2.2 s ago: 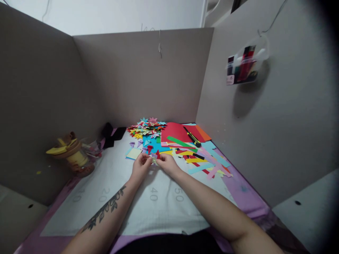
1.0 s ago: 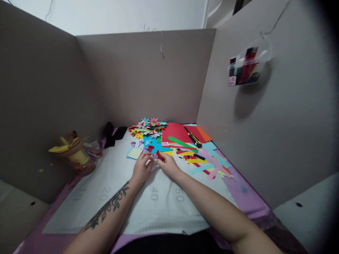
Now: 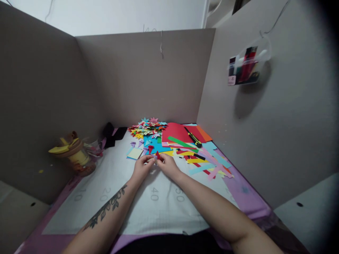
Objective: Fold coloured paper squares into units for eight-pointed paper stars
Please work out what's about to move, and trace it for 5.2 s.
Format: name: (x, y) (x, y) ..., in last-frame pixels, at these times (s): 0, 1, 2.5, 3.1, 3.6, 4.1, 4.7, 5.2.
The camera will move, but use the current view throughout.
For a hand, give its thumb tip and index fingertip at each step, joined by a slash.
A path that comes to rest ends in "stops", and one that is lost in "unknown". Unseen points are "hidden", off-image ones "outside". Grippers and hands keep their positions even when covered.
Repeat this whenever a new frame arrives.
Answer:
partly assembled multicoloured paper star: (157, 159) (157, 159) (157, 159) (157, 160) (158, 160) (160, 159) (165, 156) (170, 148)
pale yellow folded paper unit: (155, 162) (156, 164) (154, 161) (156, 165) (156, 163) (156, 160) (162, 157) (168, 146)
red folded paper unit: (150, 149) (150, 149) (150, 149) (150, 149) (150, 149) (150, 149) (150, 148) (161, 148)
left hand: (155, 159)/(155, 158) (154, 157)/(151, 162) (149, 155)/(145, 153) (154, 158)/(152, 158) (155, 160)/(152, 156) (152, 158)/(148, 154) (153, 148)/(148, 144) (161, 144)/(160, 148)
right hand: (159, 160)/(160, 163) (156, 158)/(162, 162) (158, 159)/(161, 162) (156, 158)/(160, 164) (156, 160)/(162, 162) (160, 160)/(161, 161) (166, 155)/(168, 157) (170, 148)/(172, 151)

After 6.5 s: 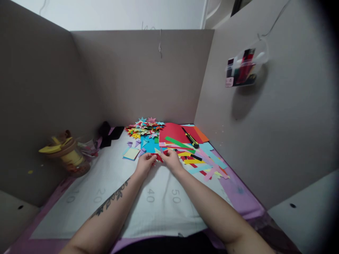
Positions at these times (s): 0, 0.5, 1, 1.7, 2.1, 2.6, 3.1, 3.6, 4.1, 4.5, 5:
left hand: (157, 155)/(155, 158) (157, 154)/(154, 158) (156, 153)/(153, 157) (156, 154)/(151, 152) (151, 152)/(148, 150) (155, 156)/(155, 156) (156, 157)/(157, 156) (153, 154)/(152, 155) (155, 155)/(156, 155) (154, 154)/(155, 158) (152, 154)/(153, 157)

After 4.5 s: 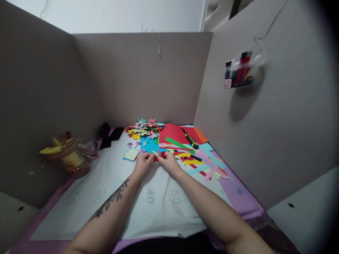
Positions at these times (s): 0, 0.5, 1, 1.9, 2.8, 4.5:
red folded paper unit: (155, 159) (156, 159) (156, 159) (156, 160) (156, 158) (160, 153)
left hand: (154, 155)/(155, 159) (152, 155)/(153, 158) (153, 158)/(154, 157) (154, 158)/(154, 159) (156, 156)/(152, 152) (150, 137)/(148, 135)
right hand: (159, 157)/(160, 159) (159, 158)/(159, 159) (159, 158)/(159, 159) (159, 158)/(161, 160) (158, 158)/(159, 160) (165, 154)/(166, 150)

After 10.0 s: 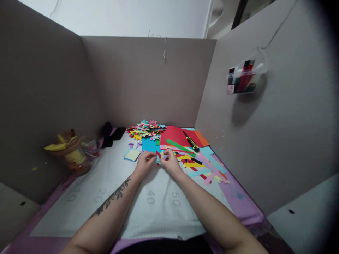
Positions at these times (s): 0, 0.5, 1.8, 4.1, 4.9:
light blue folded paper unit: (158, 160) (159, 162) (157, 163) (160, 156) (163, 153)
left hand: (156, 157)/(157, 157) (158, 158)/(159, 158) (157, 157)/(154, 155) (153, 143)/(149, 142) unknown
right hand: (162, 160)/(164, 155) (162, 159)/(165, 154) (161, 162)/(162, 156) (163, 157)/(167, 151) (166, 155)/(170, 150)

